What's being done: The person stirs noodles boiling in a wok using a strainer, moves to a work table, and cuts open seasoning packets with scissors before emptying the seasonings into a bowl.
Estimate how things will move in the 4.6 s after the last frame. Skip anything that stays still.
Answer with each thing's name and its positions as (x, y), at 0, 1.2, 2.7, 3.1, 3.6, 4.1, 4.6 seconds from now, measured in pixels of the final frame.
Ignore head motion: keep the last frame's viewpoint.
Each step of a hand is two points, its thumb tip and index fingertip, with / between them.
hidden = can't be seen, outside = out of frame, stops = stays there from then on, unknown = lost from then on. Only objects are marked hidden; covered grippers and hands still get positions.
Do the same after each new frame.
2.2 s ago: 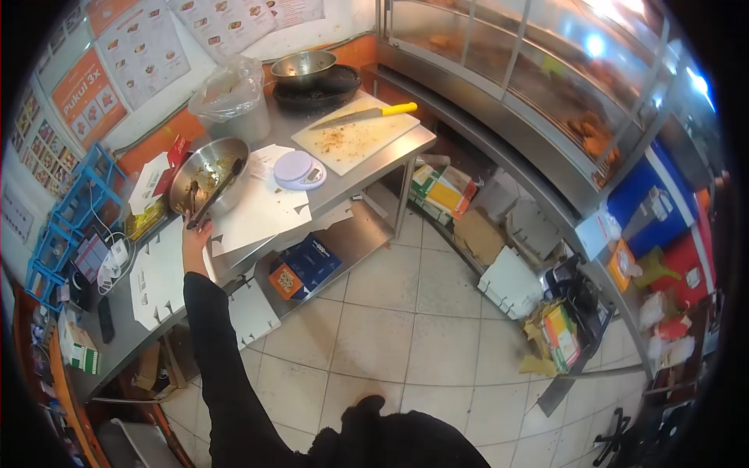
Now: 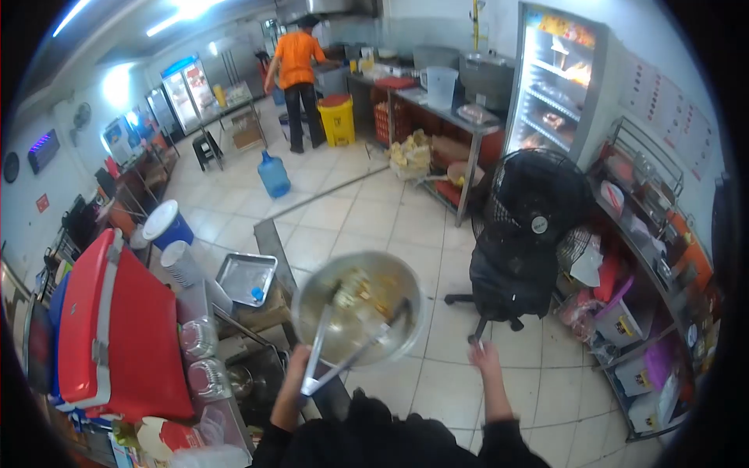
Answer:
steel mixing bowl: (358, 309) (227, 153) (168, 133) (166, 131) (170, 122) (179, 113) (201, 99)
black-tipped metal tongs: (339, 351) (230, 151) (165, 129) (163, 128) (165, 120) (174, 109) (193, 98)
left hand: (306, 349)/(313, 353) (218, 173)/(219, 175) (163, 142)/(164, 142) (160, 140)/(161, 140) (164, 129)/(164, 130) (172, 118)/(173, 119) (182, 113)/(183, 115)
right hand: (486, 344)/(480, 343) (260, 70)/(261, 74) (184, 126)/(184, 129) (177, 126)/(176, 128) (176, 121)/(177, 122) (184, 114)/(184, 114) (199, 101)/(200, 101)

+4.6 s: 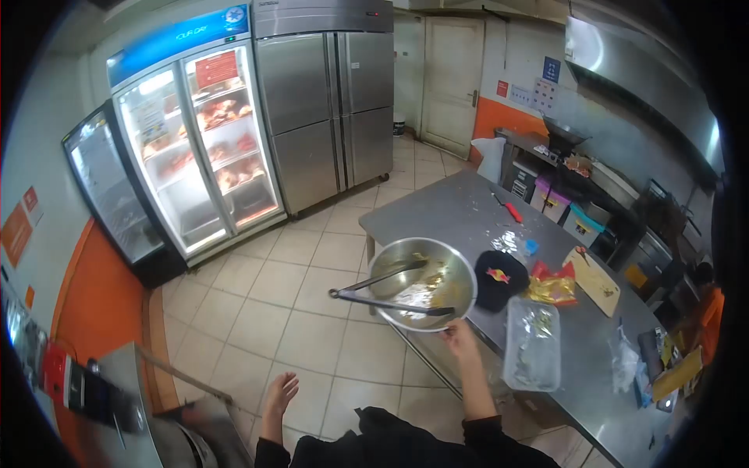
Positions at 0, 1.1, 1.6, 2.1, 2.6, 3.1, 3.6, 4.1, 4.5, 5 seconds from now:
steel mixing bowl: (423, 284) (475, 195) stops
black-tipped metal tongs: (386, 292) (466, 187) stops
long-handled wire strainer: hidden hidden hidden hidden (561, 129) (561, 129) (566, 128) (567, 133) (575, 132) (574, 137)
left hand: (280, 375)/(289, 376) (315, 195)/(313, 196) (361, 184)/(358, 189) (428, 167)/(426, 168) (486, 169)/(484, 171) (516, 167)/(516, 167) (550, 161)/(550, 164) (554, 160)/(552, 159) stops
right hand: (450, 324)/(447, 320) (458, 204)/(461, 209) (444, 165)/(443, 167) (475, 162)/(474, 165) (536, 156)/(536, 160) (566, 128)/(568, 125) (575, 127)/(574, 125) (578, 112)/(579, 113) (587, 105)/(586, 105) (580, 108)/(579, 109)

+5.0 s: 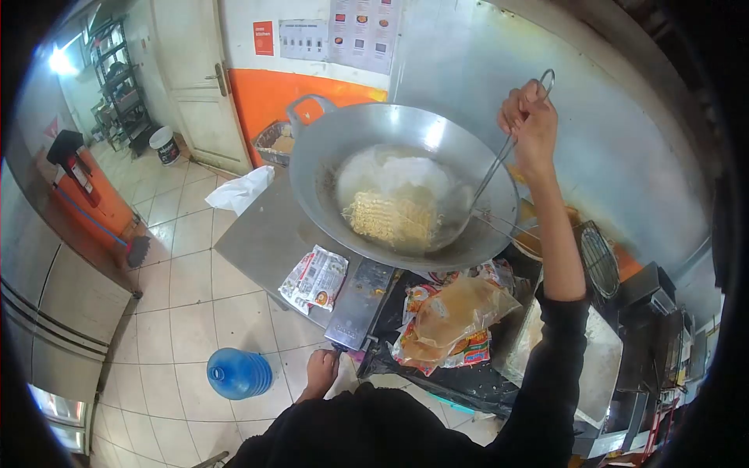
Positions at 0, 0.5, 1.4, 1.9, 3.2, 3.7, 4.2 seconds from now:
long-handled wire strainer: (454, 225) (434, 186) (414, 188) (439, 218) hidden hidden hidden
instant noodles: (392, 219) (370, 203) (363, 195) stops
left hand: (337, 359)/(335, 355) (336, 360)/(334, 354) (336, 359)/(333, 354) (324, 376)/(322, 367) outside unknown
right hand: (520, 96)/(519, 104) (562, 99)/(561, 106) (506, 73)/(513, 74) (545, 232)/(538, 232) outside outside unknown

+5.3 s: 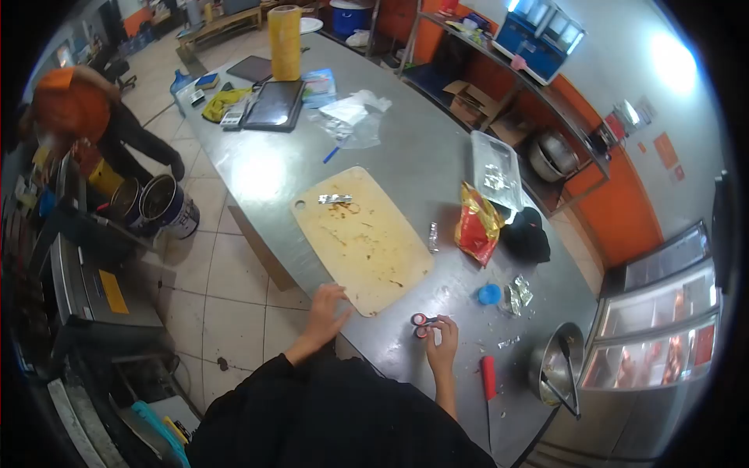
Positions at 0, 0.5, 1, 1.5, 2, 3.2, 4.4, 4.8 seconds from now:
left hand: (354, 314)/(349, 297) (333, 319)/(304, 286) (332, 423)/(328, 415) outside outside unknown
right hand: (429, 331)/(435, 323) (372, 337)/(400, 303) (369, 376)/(374, 351) (275, 466)/(255, 457) outside unknown

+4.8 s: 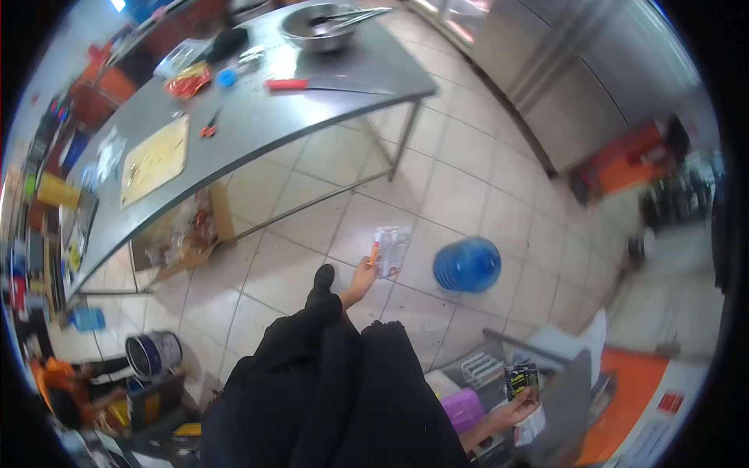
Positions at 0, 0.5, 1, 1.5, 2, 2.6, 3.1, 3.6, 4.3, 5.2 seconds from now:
white and orange noodle wrapper: (390, 252) (197, 241) hidden hidden hidden hidden hidden hidden hidden hidden
white and orange noodle wrapper: (529, 426) (529, 426) (529, 426) (529, 426) (529, 426) (529, 426) (529, 426) (529, 426) (528, 428) (524, 254)
silver and black foil seasoning packet: (522, 380) (308, 181) (231, 156) (267, 92) (291, 66) (300, 67) (391, 129) (551, 326) (539, 364) (502, 285)
clear oil and sauce sachet: hidden hidden hidden (242, 128) (252, 102) stops
left hand: (376, 266)/(375, 262) (203, 243)/(201, 243) (135, 225)/(131, 232) (217, 117)/(218, 111) (236, 85)/(236, 84) (290, 63)/(289, 68) (378, 142)/(381, 135) (508, 239)/(509, 238) (542, 360)/(545, 356) (517, 305)/(528, 280)
right hand: (529, 392)/(529, 389) (315, 174)/(323, 172) (232, 147)/(239, 146) (272, 90)/(272, 96) (297, 58)/(297, 63) (310, 62)/(308, 68) (390, 140)/(392, 144) (557, 338)/(550, 340) (539, 429)/(531, 439) (535, 300)/(543, 296)

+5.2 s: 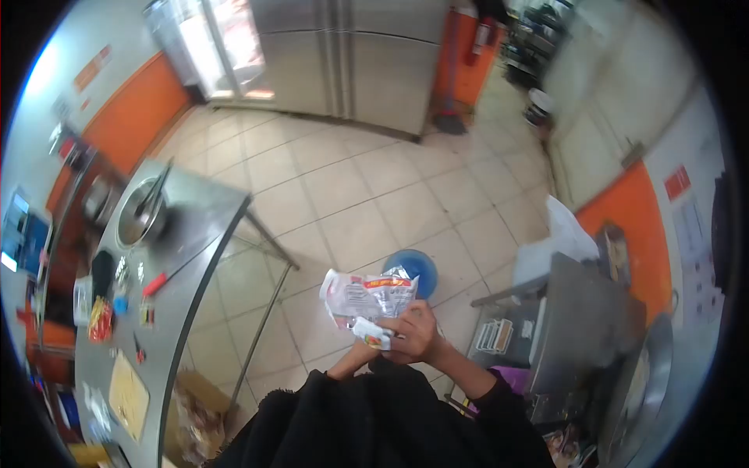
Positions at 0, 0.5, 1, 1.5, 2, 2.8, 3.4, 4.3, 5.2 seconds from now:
white and orange noodle wrapper: (369, 296) (206, 378) (175, 403) (203, 430) hidden hidden hidden hidden hidden
silver and black foil seasoning packet: (372, 333) (229, 397) (184, 421) (206, 428) (169, 457) (110, 363) (114, 381) (128, 366) (156, 286)
silver and black foil seasoning packet: hidden hidden (131, 405) (145, 308) (132, 302) (106, 336) (112, 378) (131, 369) (157, 287)
left hand: (399, 336)/(394, 307) (221, 391)/(207, 374) (187, 422)/(175, 415) (209, 431)/(205, 433) (170, 457)/(171, 460) (112, 367)/(107, 363) (117, 387)/(109, 380) (134, 375)/(128, 363) (154, 289)/(159, 282)
right hand: (387, 342)/(387, 336) (192, 384)/(181, 379) (126, 393)/(121, 389) (146, 307)/(146, 303) (133, 302)/(133, 298) (105, 333)/(104, 328) (114, 383)/(109, 366) (124, 365)/(130, 358) (146, 275)/(156, 278)

